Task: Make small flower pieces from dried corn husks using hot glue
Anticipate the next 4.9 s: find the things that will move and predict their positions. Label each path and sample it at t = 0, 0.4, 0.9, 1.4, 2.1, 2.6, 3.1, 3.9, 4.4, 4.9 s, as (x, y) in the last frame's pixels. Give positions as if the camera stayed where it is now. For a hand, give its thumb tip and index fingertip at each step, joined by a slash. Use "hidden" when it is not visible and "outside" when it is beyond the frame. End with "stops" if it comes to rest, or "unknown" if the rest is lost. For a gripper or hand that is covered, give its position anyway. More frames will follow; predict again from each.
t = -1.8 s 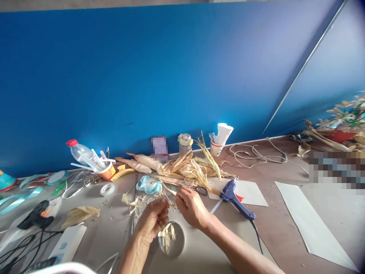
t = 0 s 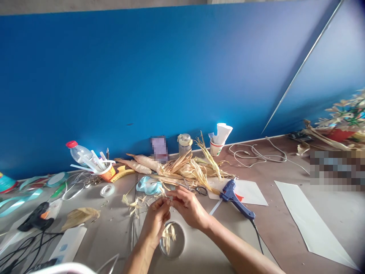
right hand: (172, 200)/(167, 199) (175, 198)/(175, 206) (174, 202)/(173, 203) (175, 199)/(174, 205) (176, 198)/(175, 205) (174, 198)/(173, 204) (175, 191)/(179, 203) (173, 194)/(181, 206) (172, 195)/(179, 209) (177, 199)/(177, 207)

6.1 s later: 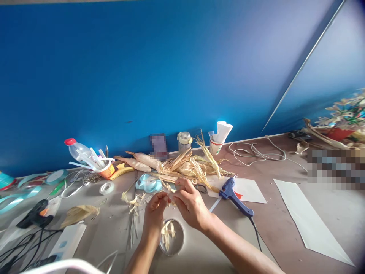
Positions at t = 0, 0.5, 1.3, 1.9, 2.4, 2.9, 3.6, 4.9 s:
small corn husk flower piece on a thin stem: (170, 196) (171, 195) (171, 196) (164, 195) (151, 188) (152, 189) (159, 190) (154, 189)
left hand: (168, 196)/(167, 195) (171, 198)/(171, 197) (170, 200)/(172, 201) (162, 193)/(163, 199) (153, 189)/(152, 196) (153, 190)/(152, 196) (158, 192)/(157, 193) (155, 191)/(155, 192)
right hand: (177, 196)/(174, 201) (174, 196)/(173, 204) (175, 194)/(178, 205) (179, 179)/(176, 179) (168, 159)/(164, 154) (169, 156)/(166, 149) (201, 197)/(198, 204) (188, 208)/(186, 215)

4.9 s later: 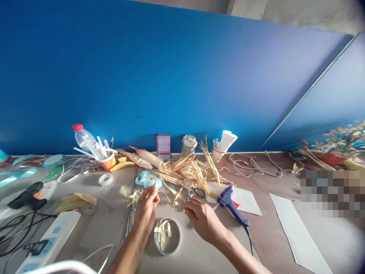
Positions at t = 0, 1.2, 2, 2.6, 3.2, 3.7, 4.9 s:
blue hot glue gun: (229, 202) (229, 202) (229, 202) (229, 201) (229, 198) (193, 199) (193, 200)
small corn husk flower piece on a thin stem: (156, 186) (164, 189) (159, 187) (160, 186) (165, 186) stops
left hand: (158, 187)/(157, 189) (164, 190)/(165, 193) (160, 188)/(160, 192) (161, 190)/(159, 193) (165, 192)/(164, 194) stops
right hand: (188, 208)/(185, 216) (165, 188)/(164, 192) (218, 208)/(215, 202) (235, 212)/(236, 212) (218, 208)/(214, 213) (187, 215)/(186, 214) (185, 213)/(187, 215)

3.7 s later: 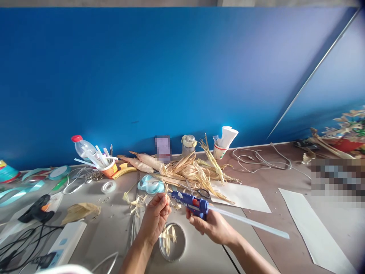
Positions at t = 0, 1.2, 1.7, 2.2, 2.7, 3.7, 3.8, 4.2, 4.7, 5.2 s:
blue hot glue gun: (193, 205) (194, 205) (194, 205) (194, 206) (194, 205) (192, 207) (192, 206) (199, 198) (212, 198) (223, 205)
right hand: (189, 220)/(189, 219) (187, 219)/(190, 220) (187, 219)/(190, 221) (187, 220)/(189, 220) (187, 219)/(190, 219) (186, 223)/(187, 221) (186, 221)/(187, 220) (195, 210)/(190, 212) (216, 207)/(212, 197) (228, 210)/(224, 201)

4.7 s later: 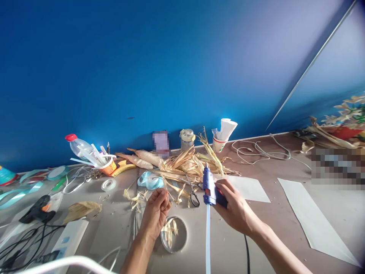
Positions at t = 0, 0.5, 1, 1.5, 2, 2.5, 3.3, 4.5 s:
blue hot glue gun: (212, 192) (223, 197) stops
left hand: (166, 191)/(165, 195) (166, 191)/(166, 192) (166, 192)/(165, 192) (171, 193)/(169, 193) (171, 193)/(171, 194) (172, 194)/(172, 196) (170, 193)/(169, 193) (169, 192)/(169, 196)
right hand: (215, 200)/(211, 190) (228, 202)/(224, 193) (227, 203)/(224, 192) (169, 194)/(169, 191) (169, 191)/(170, 193) (169, 190)/(172, 194) (167, 192)/(168, 192) (170, 190)/(168, 188)

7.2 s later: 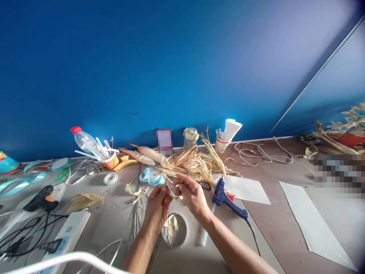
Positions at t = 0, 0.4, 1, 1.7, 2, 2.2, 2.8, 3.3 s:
small corn husk flower piece on a thin stem: (168, 184) (166, 182) (167, 182) (161, 181) (158, 180) (157, 181) (150, 179) (156, 179)
left hand: (167, 187)/(166, 189) (167, 187)/(166, 187) (169, 188)/(168, 189) (162, 186)/(162, 186) (160, 185)/(159, 186) (160, 185)/(158, 186) (153, 183)/(152, 185) (159, 185)/(158, 187)
right hand: (180, 185)/(175, 180) (203, 187)/(201, 183) (189, 193)/(184, 192) (180, 166)/(178, 169) (177, 162)/(175, 163) (177, 164)/(175, 163) (173, 218)/(168, 219) (166, 225)/(166, 228)

